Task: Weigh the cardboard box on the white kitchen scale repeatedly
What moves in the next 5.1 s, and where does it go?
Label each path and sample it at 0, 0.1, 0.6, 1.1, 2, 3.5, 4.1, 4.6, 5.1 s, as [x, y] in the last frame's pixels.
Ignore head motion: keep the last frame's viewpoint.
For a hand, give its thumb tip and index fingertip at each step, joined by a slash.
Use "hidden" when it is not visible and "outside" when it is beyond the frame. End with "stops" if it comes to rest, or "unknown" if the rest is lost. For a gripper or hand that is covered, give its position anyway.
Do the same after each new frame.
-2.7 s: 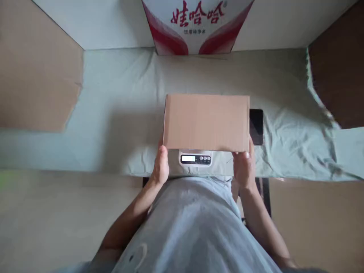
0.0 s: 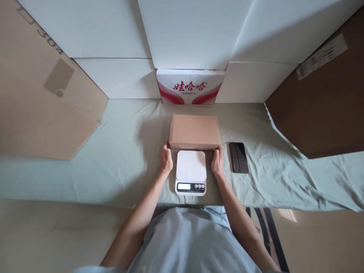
small brown cardboard box: [195, 132] [195, 131] [194, 131] [198, 127] [195, 156] [198, 127] [196, 131] stops
left hand: [168, 148]/[169, 141] [170, 149]/[171, 143] [170, 148]/[171, 142] [171, 148]/[170, 139] [159, 177]/[157, 166] [167, 147]/[167, 136] [164, 145]/[166, 139] [172, 163]/[171, 155] [174, 165]/[174, 156]
right hand: [218, 150]/[215, 141] [215, 151]/[213, 143] [212, 150]/[212, 143] [219, 149]/[218, 137] [226, 180]/[223, 168] [222, 151]/[222, 139] [218, 149]/[216, 141] [212, 163]/[212, 154] [208, 165]/[209, 154]

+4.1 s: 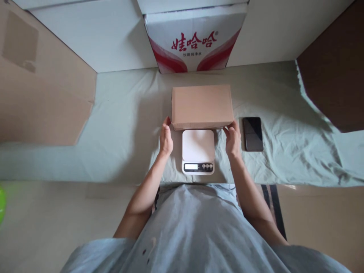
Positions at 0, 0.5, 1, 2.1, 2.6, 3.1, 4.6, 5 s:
small brown cardboard box: [202, 107] [202, 108] [202, 108] [204, 102] [205, 135] [205, 136] [204, 101] [201, 108]
left hand: [166, 126]/[169, 118] [177, 145]/[176, 136] [180, 147]/[179, 138] [169, 118]/[175, 111] [167, 157]/[168, 144] [170, 154]/[170, 146] [175, 138]/[171, 117] [170, 139]/[165, 122]
right hand: [230, 128]/[228, 118] [221, 144]/[221, 133] [217, 145]/[219, 134] unknown

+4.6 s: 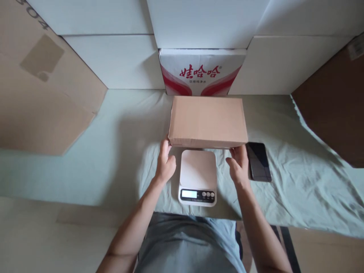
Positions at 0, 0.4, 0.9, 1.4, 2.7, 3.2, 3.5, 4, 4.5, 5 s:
small brown cardboard box: [208, 122] [204, 128] [204, 128] [204, 127] [205, 159] [205, 157] [203, 152] [204, 153] [210, 127] [204, 120]
left hand: [173, 157]/[172, 135] [168, 158]/[165, 140] [165, 160]/[166, 143] [172, 156]/[172, 138] [166, 192]/[157, 173] [179, 198]/[177, 182] [177, 195]/[173, 176] [166, 186]/[158, 165] [171, 168]/[162, 143] [175, 148]/[169, 129]
right hand: [227, 158]/[231, 139] [226, 161]/[232, 143] [225, 165]/[230, 146] [223, 159]/[225, 144] [227, 196]/[232, 181] [220, 197]/[224, 188] [219, 193]/[223, 178] [233, 188]/[245, 171] [235, 171]/[246, 151] [224, 154]/[233, 134]

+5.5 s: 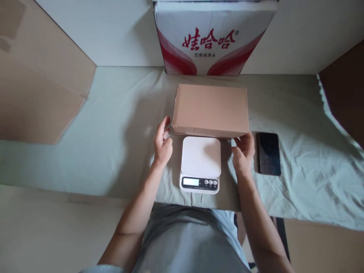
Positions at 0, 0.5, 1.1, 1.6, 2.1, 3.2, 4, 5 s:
small brown cardboard box: [210, 111] [210, 106] [212, 137] [209, 145] [209, 145] [213, 144] [208, 105] [210, 103]
left hand: [171, 137]/[166, 118] [176, 140]/[175, 119] [167, 176]/[164, 155] [167, 180]/[161, 161] [160, 170]/[144, 152] [174, 178]/[163, 156] [175, 133]/[175, 121] [170, 131]/[174, 121]
right hand: [232, 148]/[242, 129] [229, 145]/[235, 126] [238, 180]/[245, 166] [236, 185]/[244, 170] [250, 177]/[264, 162] [240, 182]/[246, 168] [229, 147]/[234, 130] [228, 145]/[237, 125]

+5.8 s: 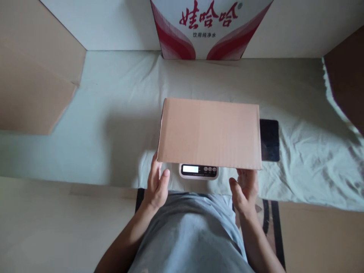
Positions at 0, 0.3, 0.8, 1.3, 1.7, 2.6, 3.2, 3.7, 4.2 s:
small brown cardboard box: [210, 134] [209, 134] [210, 134] [224, 90] [213, 84] [208, 95] [224, 82] [212, 128] [211, 130]
left hand: [168, 170]/[167, 150] [163, 168]/[165, 151] [157, 164]/[154, 143] [165, 146]/[171, 132] [172, 115]/[176, 108] [161, 120]/[162, 110] [162, 129]/[170, 118] [169, 164]/[169, 146] [157, 162]/[155, 142]
right hand: [231, 178]/[238, 164] [235, 175]/[248, 157] [239, 174]/[259, 154] [248, 155]/[264, 132] [234, 133]/[242, 113] [231, 134]/[238, 115] [242, 142]/[256, 121] [235, 174]/[241, 157] [239, 173]/[270, 151]

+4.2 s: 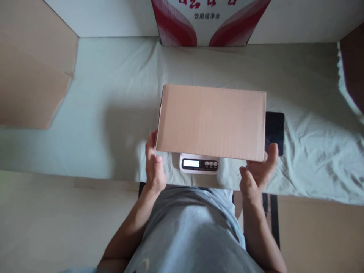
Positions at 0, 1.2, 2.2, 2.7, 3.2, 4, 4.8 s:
small brown cardboard box: [212, 123] [233, 63] [209, 85] [210, 82] [216, 112] [213, 125] [212, 125]
left hand: [156, 157]/[154, 136] [165, 119]/[171, 105] [163, 111]/[163, 105] [166, 104]/[171, 96] [163, 150]/[169, 138] [159, 159]/[154, 136] [150, 159]/[150, 137]
right hand: [241, 167]/[274, 145] [249, 138]/[274, 108] [230, 130]/[238, 109] [229, 120]/[234, 105] [237, 155]/[246, 137] [235, 164]/[248, 146] [242, 167]/[265, 145]

